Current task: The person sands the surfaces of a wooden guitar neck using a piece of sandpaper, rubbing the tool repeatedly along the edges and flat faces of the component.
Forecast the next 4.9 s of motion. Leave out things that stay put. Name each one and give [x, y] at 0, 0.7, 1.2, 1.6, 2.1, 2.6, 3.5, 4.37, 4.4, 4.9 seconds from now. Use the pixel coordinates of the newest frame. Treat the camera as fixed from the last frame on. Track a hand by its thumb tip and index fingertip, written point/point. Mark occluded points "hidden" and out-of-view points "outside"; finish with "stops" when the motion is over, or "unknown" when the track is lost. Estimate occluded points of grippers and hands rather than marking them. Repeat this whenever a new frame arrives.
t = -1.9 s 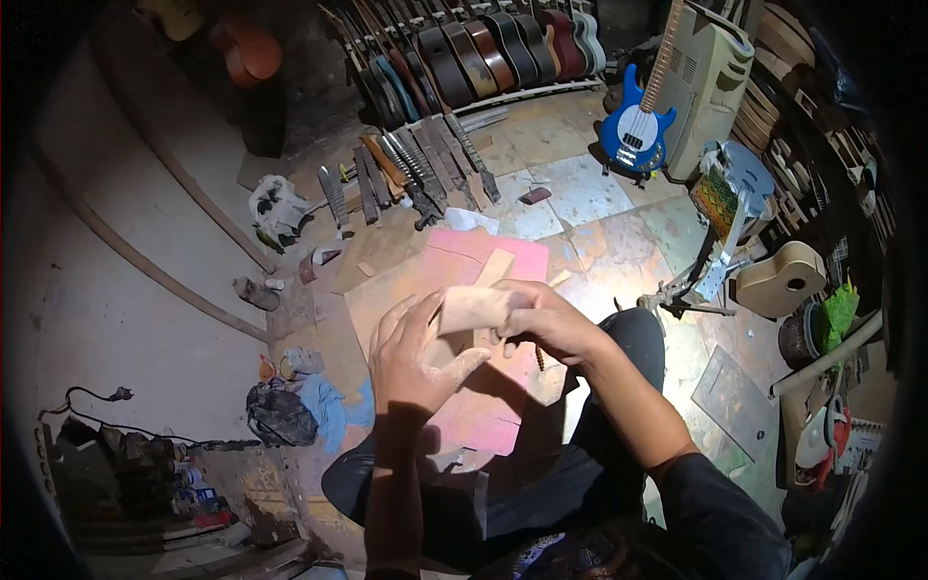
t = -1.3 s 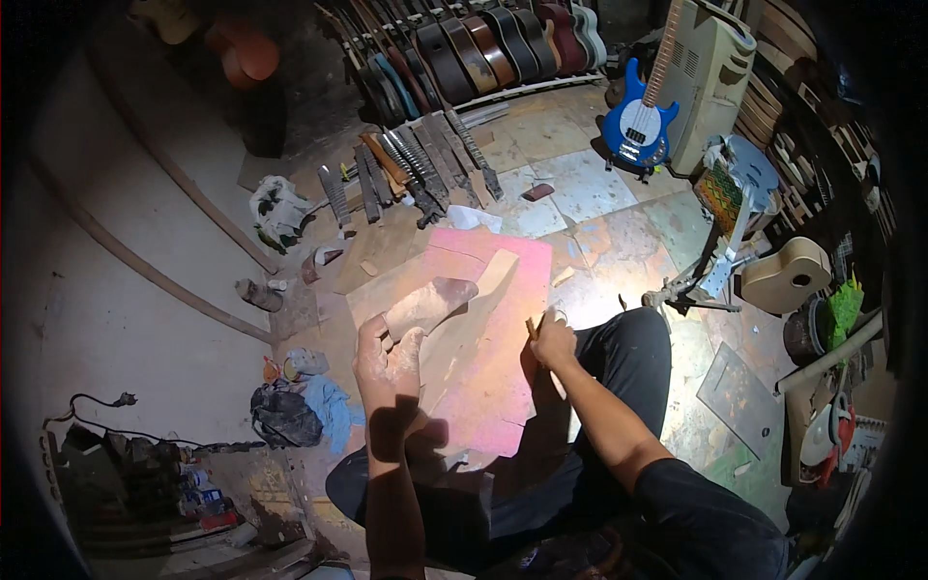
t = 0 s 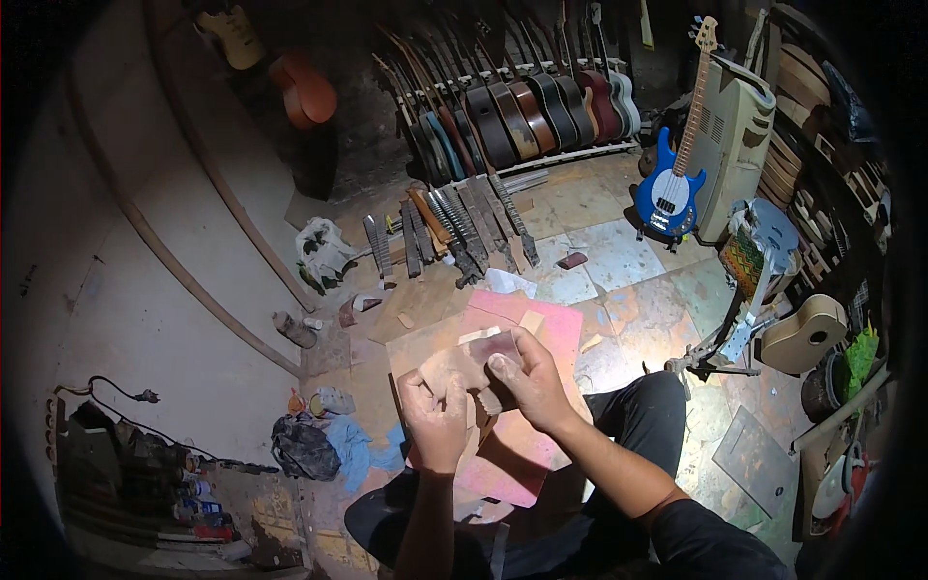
sandpaper piece (folded around a small block): [467, 360] [482, 365] [475, 374] [473, 370] [467, 396] [540, 345] [542, 384] [549, 360] [549, 350] [537, 323]
unfinished wooden guitar body: [486, 399] [486, 399] [486, 399] [486, 399] [486, 399] [479, 407] [496, 409] [506, 392] [506, 390] [506, 367]
left hand: [454, 379]/[432, 369] [455, 385]/[418, 362] [469, 393]/[441, 372] [481, 395]/[442, 377] [462, 418]/[426, 383] [485, 423]/[458, 394] [529, 417]/[505, 387] [528, 392]/[508, 364] [529, 388]/[509, 359] [520, 372]/[504, 349]
right hand: [483, 366]/[481, 331] [498, 362]/[477, 341] [472, 411]/[471, 342] [481, 390]/[468, 342] [461, 424]/[457, 359] [530, 358]/[532, 319] [541, 398]/[539, 356] [540, 378]/[538, 340] [543, 357]/[543, 322] [539, 342]/[540, 305]

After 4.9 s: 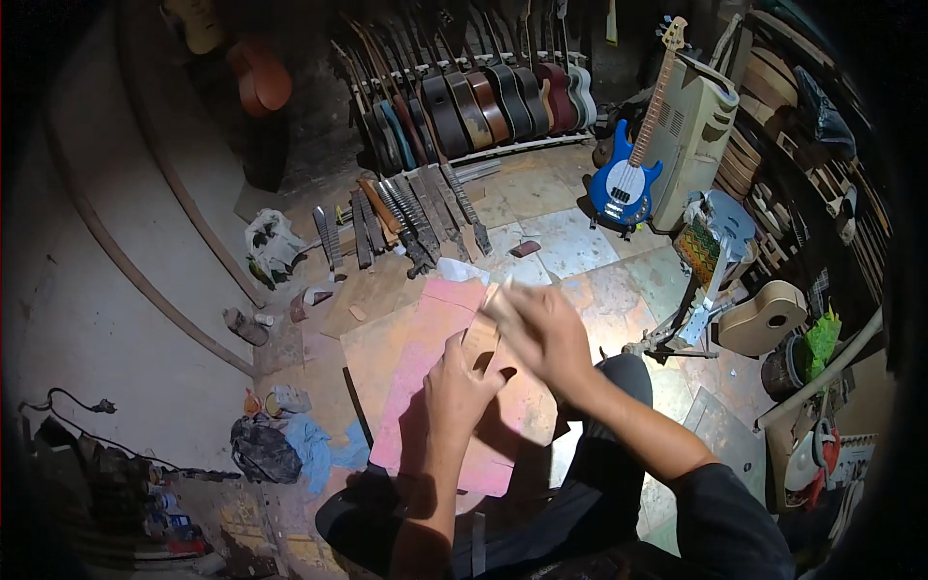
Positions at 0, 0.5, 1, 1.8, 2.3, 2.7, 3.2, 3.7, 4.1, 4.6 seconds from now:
sandpaper piece (folded around a small block): [503, 309] [488, 342] [477, 319] [485, 320] [501, 314] [480, 367] [469, 348] [494, 322] [477, 364] [503, 314]
unfinished wooden guitar body: [473, 355] [473, 344] [466, 351] [437, 374] [436, 395] [418, 393] [423, 387] [451, 379] [435, 392] [463, 368]
left hand: [486, 360]/[467, 337] [480, 352]/[455, 340] [461, 362]/[442, 356] [460, 385]/[434, 365] [485, 384]/[468, 350] [479, 380]/[452, 350] [463, 393]/[450, 362] [486, 390]/[460, 352] [474, 397]/[452, 367] [489, 392]/[464, 365]
right hand: [505, 328]/[506, 290] [491, 360]/[489, 319] [472, 346]/[479, 306] [480, 331]/[480, 298] [495, 344]/[492, 308] [474, 397]/[461, 360] [472, 367]/[466, 334] [492, 331]/[490, 301] [482, 382]/[475, 342] [498, 326]/[491, 308]

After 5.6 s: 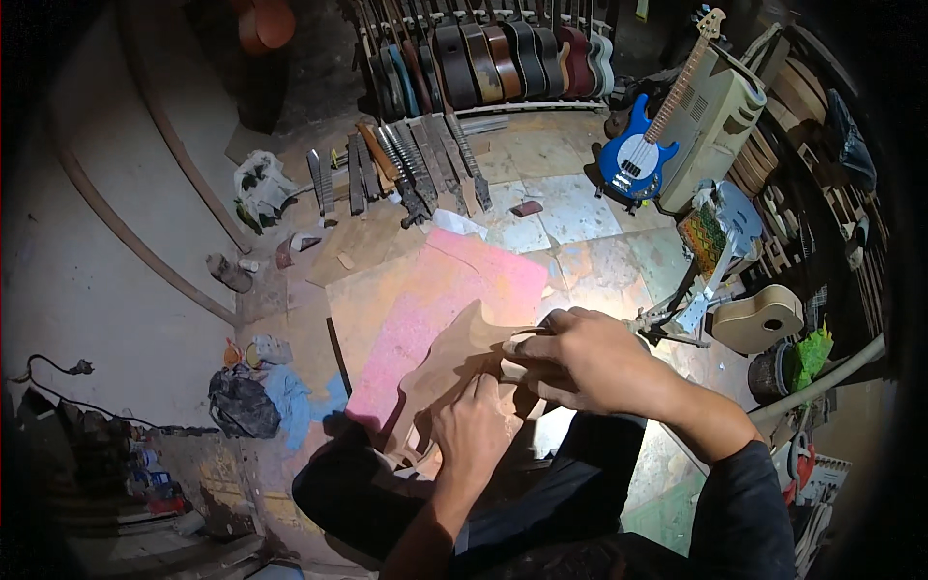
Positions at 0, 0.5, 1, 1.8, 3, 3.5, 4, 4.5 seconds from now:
sandpaper piece (folded around a small block): [525, 358] [522, 329] [532, 318] [505, 351] [504, 334] [492, 332] [513, 313] [511, 330]
left hand: [516, 402]/[491, 368] [489, 394]/[477, 365] [494, 391]/[472, 348] [485, 389]/[459, 346] [484, 364]/[467, 340] [483, 364]/[458, 336] [485, 361]/[464, 337] [480, 363]/[467, 339]
right hand: [538, 378]/[521, 341] [531, 350]/[520, 317] [520, 339]/[519, 293] [506, 377]/[510, 327] [510, 353]/[511, 306] [500, 361]/[498, 313] [503, 333]/[506, 289] [511, 348]/[511, 303]

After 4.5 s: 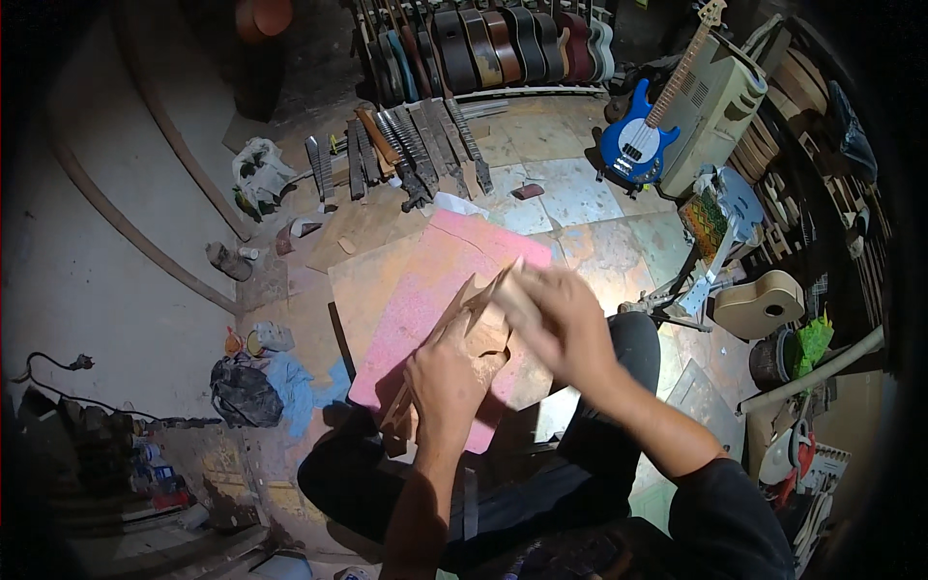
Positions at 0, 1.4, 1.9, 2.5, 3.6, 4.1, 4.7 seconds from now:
sandpaper piece (folded around a small block): [516, 303] [470, 271] [444, 263] [446, 279] [463, 261] [419, 289] [437, 288]
unfinished wooden guitar body: [467, 336] [423, 313] [401, 310] [408, 311] [416, 305] [398, 301] [415, 309]
left hand: [485, 339]/[471, 315] [422, 315]/[378, 263] [411, 319]/[371, 280] [423, 318]/[381, 283] [419, 316]/[388, 279] [409, 316]/[372, 282] [416, 317]/[394, 285]
right hand: [517, 322]/[515, 276] [463, 276]/[465, 262] [426, 281]/[445, 242] [431, 296]/[447, 251] [441, 289]/[461, 252] [411, 305]/[431, 267] [437, 306]/[438, 256]

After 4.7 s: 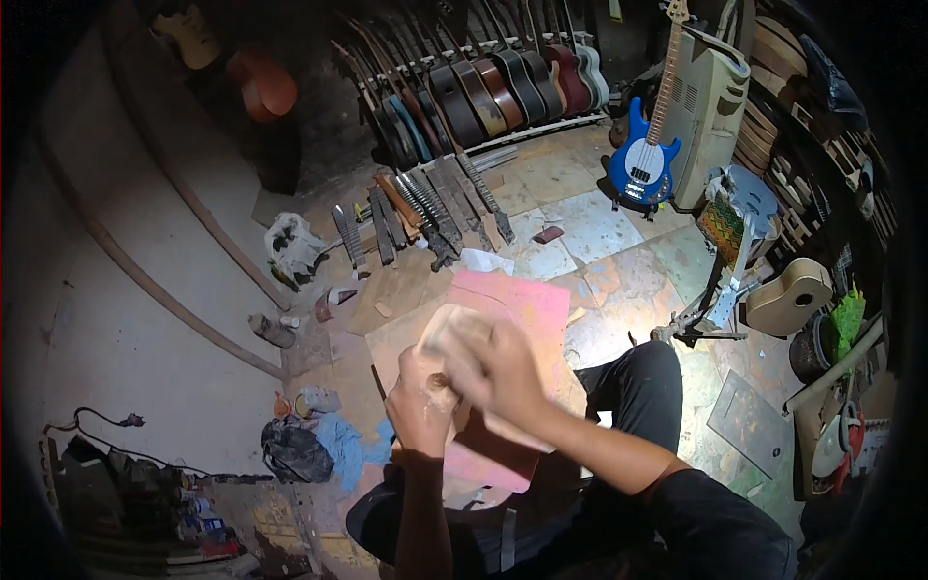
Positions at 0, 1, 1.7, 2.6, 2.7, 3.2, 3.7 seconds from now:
sandpaper piece (folded around a small block): [455, 351] [478, 326] [482, 372] [483, 356] [496, 306] [522, 368] [515, 365]
unfinished wooden guitar body: [441, 370] [448, 371] [472, 386] [464, 387] [473, 376] [447, 364] [455, 365]
left hand: [442, 376]/[420, 350] [453, 376]/[427, 364] [475, 386]/[458, 369] [482, 388]/[456, 374] [490, 386]/[460, 375] [434, 357]/[399, 331] [418, 311]/[396, 314]
right hand: [457, 366]/[452, 323] [464, 348]/[473, 307] [491, 390]/[480, 351] [486, 377]/[478, 339] [485, 318]/[483, 300] [513, 361]/[505, 357] [513, 372]/[506, 357]

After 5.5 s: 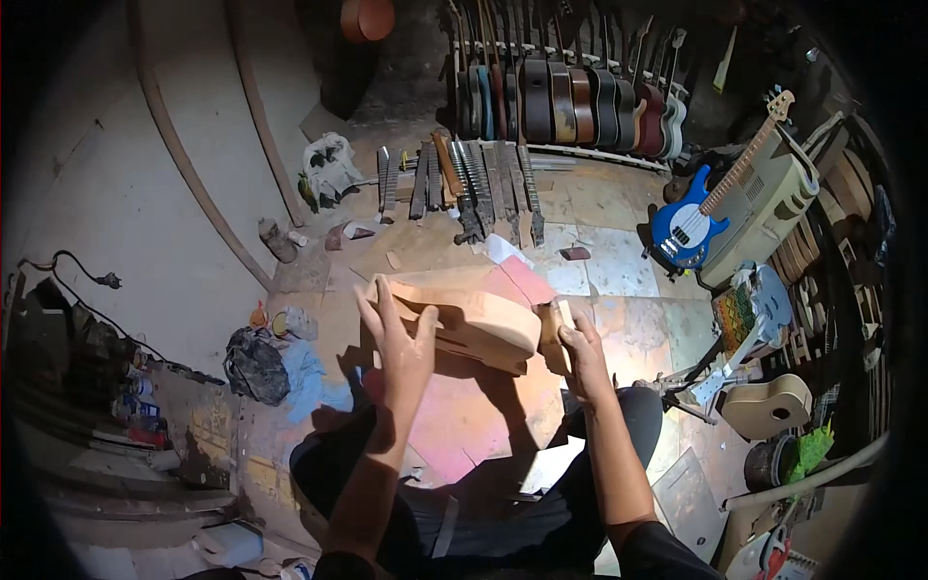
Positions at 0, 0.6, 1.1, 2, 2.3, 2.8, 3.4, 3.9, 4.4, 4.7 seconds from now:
sandpaper piece (folded around a small block): [561, 318] [492, 373] [532, 404] [529, 389] [551, 366] [526, 402] [541, 399] [532, 412] [548, 388] [545, 391]
unfinished wooden guitar body: [467, 319] [435, 315] [444, 301] [495, 374] [498, 373] [506, 370] [509, 371] [503, 376] [497, 381] [497, 381]
left hand: [432, 309]/[381, 276] [462, 326]/[413, 297] [437, 291]/[408, 267] [511, 396]/[501, 358] [516, 403]/[503, 363] [512, 397]/[504, 363] [517, 405]/[509, 370] [519, 414]/[506, 378] stops
right hand: [559, 331]/[550, 305] [487, 381]/[491, 352] [529, 406]/[527, 382] [531, 409]/[539, 364] [538, 393]/[546, 349] [522, 422]/[533, 373] [533, 417]/[547, 368] [532, 440]/[544, 393] [543, 403]/[555, 357] [535, 411]/[549, 363]

